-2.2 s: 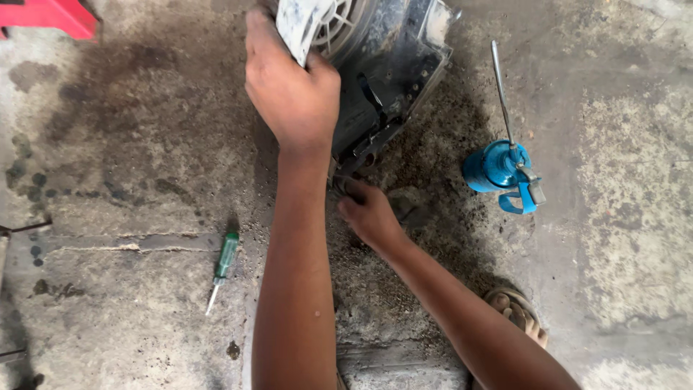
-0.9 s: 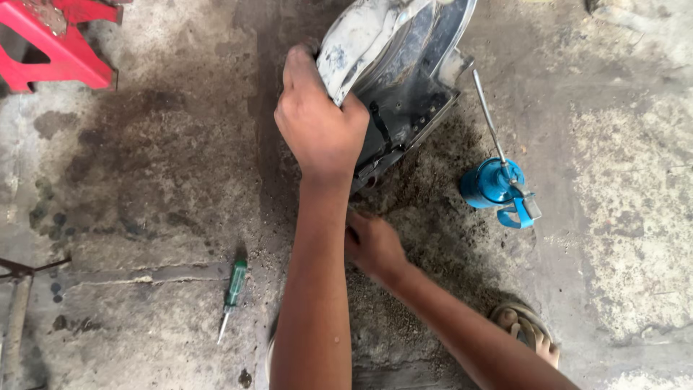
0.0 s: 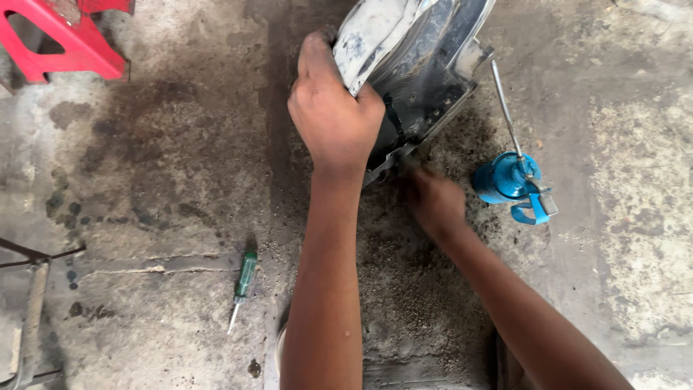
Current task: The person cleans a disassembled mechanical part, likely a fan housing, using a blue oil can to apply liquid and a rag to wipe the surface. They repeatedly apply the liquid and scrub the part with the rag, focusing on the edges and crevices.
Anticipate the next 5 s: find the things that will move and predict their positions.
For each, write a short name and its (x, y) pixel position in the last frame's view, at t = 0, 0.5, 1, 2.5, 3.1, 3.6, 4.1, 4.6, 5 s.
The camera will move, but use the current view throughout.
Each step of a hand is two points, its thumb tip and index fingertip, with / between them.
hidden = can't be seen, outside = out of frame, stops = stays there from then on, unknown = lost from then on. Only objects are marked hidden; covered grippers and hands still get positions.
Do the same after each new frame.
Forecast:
grey and black fan housing: (412, 70) (413, 67) (412, 60) (406, 68) (434, 75) (389, 101) (396, 95) (387, 99) (383, 101)
dirty dark rag: (407, 173) (402, 168) (393, 172) (364, 225) (419, 195) (382, 202) (353, 203) (351, 198) (350, 213)
left hand: (346, 78)/(324, 39) (349, 77)/(329, 42) (347, 72)/(322, 35) (345, 76)/(313, 28) (407, 48)/(396, 15) (429, 39)/outside (447, 16)/(404, 5) (422, 16)/(385, 12) (427, 12)/(386, 8)
right hand: (408, 189)/(409, 175) (398, 176)/(398, 160) (390, 175)/(389, 149) (356, 217)/(347, 193) (434, 167)/(423, 154) (383, 207)/(372, 186) (335, 199)/(334, 190) (354, 201)/(344, 183) (355, 211)/(342, 190)

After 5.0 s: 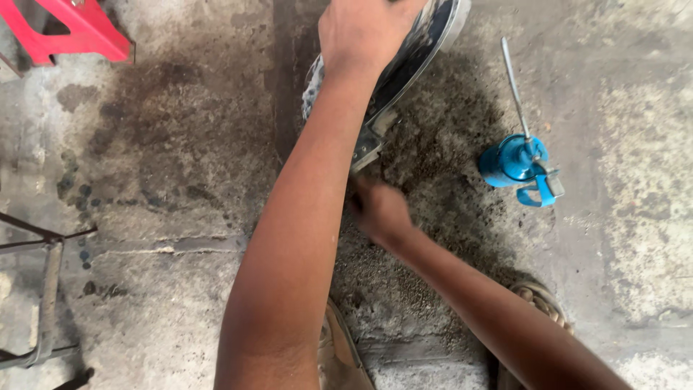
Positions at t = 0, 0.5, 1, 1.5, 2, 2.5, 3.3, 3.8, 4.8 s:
grey and black fan housing: (386, 82) (390, 79) (388, 80) (386, 81) (387, 83) (387, 78) (386, 81) (377, 71) (378, 72)
dirty dark rag: (355, 197) (359, 190) (365, 174) (373, 173) (362, 176) (354, 194) (342, 196) (338, 186) (322, 192)
right hand: (360, 195)/(347, 174) (356, 187)/(357, 175) (363, 170)/(365, 160) (365, 167)/(366, 162) (363, 174)/(369, 173) (342, 198)/(350, 198) (345, 197)/(337, 188) (337, 198)/(332, 186) (303, 195)/(288, 189)

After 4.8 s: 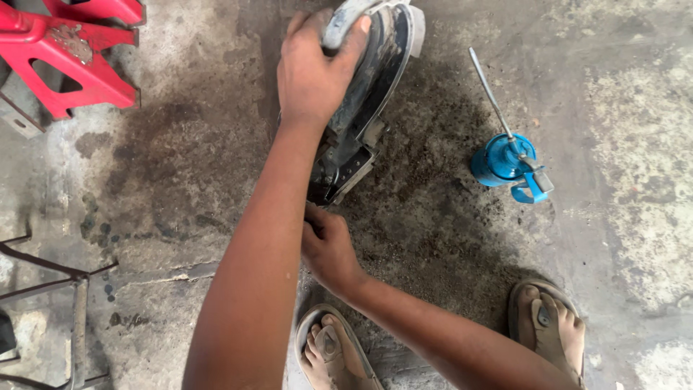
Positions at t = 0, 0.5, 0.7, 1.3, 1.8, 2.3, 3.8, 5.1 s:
grey and black fan housing: (352, 108) (356, 116) (363, 117) (368, 113) (368, 111) (368, 114) (371, 106) (373, 104)
dirty dark rag: (313, 223) (382, 252) (422, 200) (412, 190) (408, 186) (412, 170) (392, 206) (358, 169)
left hand: (365, 30)/(335, 18) (375, 40)/(347, 22) (384, 42)/(353, 16) (397, 38)/(375, 19) (400, 35)/(377, 18) (401, 41)/(376, 18) (396, 29)/(372, 20) (394, 24)/(366, 19)
right hand: (295, 228)/(282, 223) (377, 199)/(370, 183) (374, 187)/(359, 170) (361, 190)/(357, 190) (361, 188)/(353, 191) (364, 168)/(356, 166) (328, 192)/(335, 172) (320, 197)/(330, 172)

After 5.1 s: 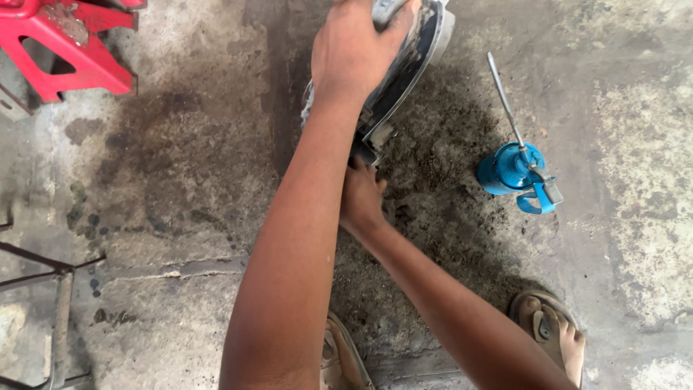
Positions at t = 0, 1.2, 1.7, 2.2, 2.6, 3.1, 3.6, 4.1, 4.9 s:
grey and black fan housing: (381, 95) (371, 109) (352, 113) (349, 106) (346, 108) (332, 104) (335, 108) (342, 102) (368, 97)
dirty dark rag: (362, 163) (336, 212) (337, 209) (335, 188) (313, 198) (289, 201) (301, 196) (341, 196) (336, 180)
left hand: (408, 12)/(377, 6) (383, 16)/(353, 2) (338, 19)/(312, 14) (322, 13)/(296, 7) (326, 14)/(302, 9) (290, 9)/(283, 15) (296, 16)/(274, 18) (323, 7)/(297, 6) (372, 14)/(342, 2)
right hand: (322, 190)/(332, 164) (338, 211)/(335, 192) (348, 228)/(338, 205) (348, 203)/(333, 172) (331, 223)/(302, 202) (316, 233)/(278, 199) (322, 226)/(296, 205) (349, 206)/(338, 183) (338, 189)/(327, 172)

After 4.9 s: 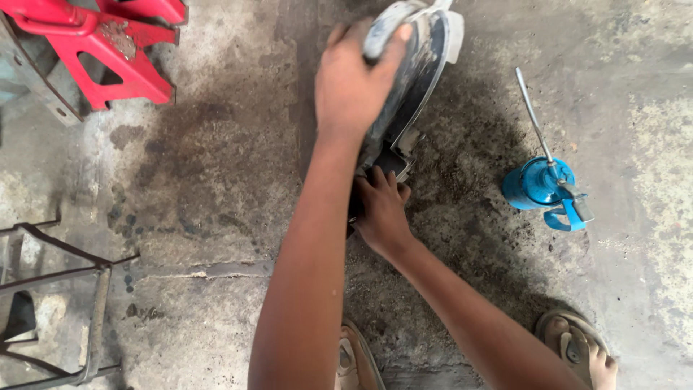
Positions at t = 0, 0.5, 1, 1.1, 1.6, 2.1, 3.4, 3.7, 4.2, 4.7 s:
grey and black fan housing: (396, 114) (378, 112) (380, 112) (377, 110) (385, 111) (386, 111) (408, 107) (407, 113) (407, 112) (388, 159)
dirty dark rag: (361, 193) (339, 202) (341, 219) (337, 219) (360, 213) (389, 177) (417, 119) (424, 170) (428, 119) (418, 181)
left hand: (403, 34)/(375, 22) (368, 31)/(341, 24) (368, 31)/(343, 26) (369, 33)/(344, 27) (377, 33)/(350, 26) (382, 32)/(355, 24) (424, 38)/(392, 24) (424, 39)/(392, 25) (430, 38)/(396, 15) (420, 70)/(391, 75)
right hand: (362, 202)/(352, 185) (331, 213)/(317, 188) (337, 193)/(326, 175) (336, 195)/(325, 179) (364, 190)/(354, 171) (395, 180)/(383, 170) (416, 147)/(411, 135) (393, 193)/(382, 174) (423, 146)/(420, 137) (405, 217)/(385, 206)

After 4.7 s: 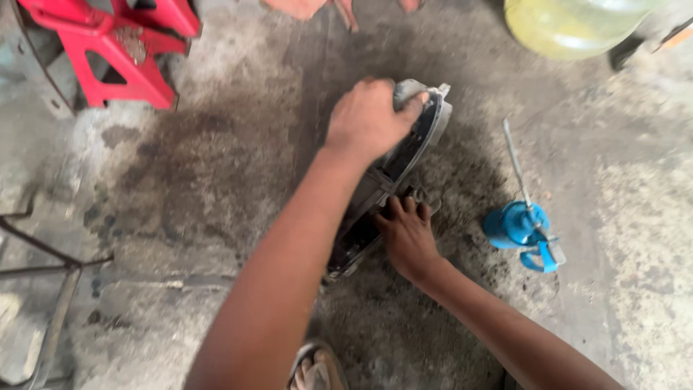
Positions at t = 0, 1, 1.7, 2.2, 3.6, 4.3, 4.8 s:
grey and black fan housing: (387, 175) (414, 165) (421, 162) (429, 162) stops
dirty dark rag: (409, 199) (432, 163) (423, 202) (439, 198) (424, 196) (430, 195) (429, 202)
left hand: (423, 98)/(395, 100) (449, 100)/(416, 102) (459, 96)/(425, 100) (468, 97)/(435, 98) (466, 96)/(437, 91) (469, 98)/(437, 97) (468, 100)/(441, 102)
right hand: (395, 232)/(376, 221) (433, 186)/(419, 170) (383, 238)/(373, 216) (396, 231)/(395, 215) (422, 227)/(410, 218) (415, 227)/(408, 218) (417, 237)/(409, 231)

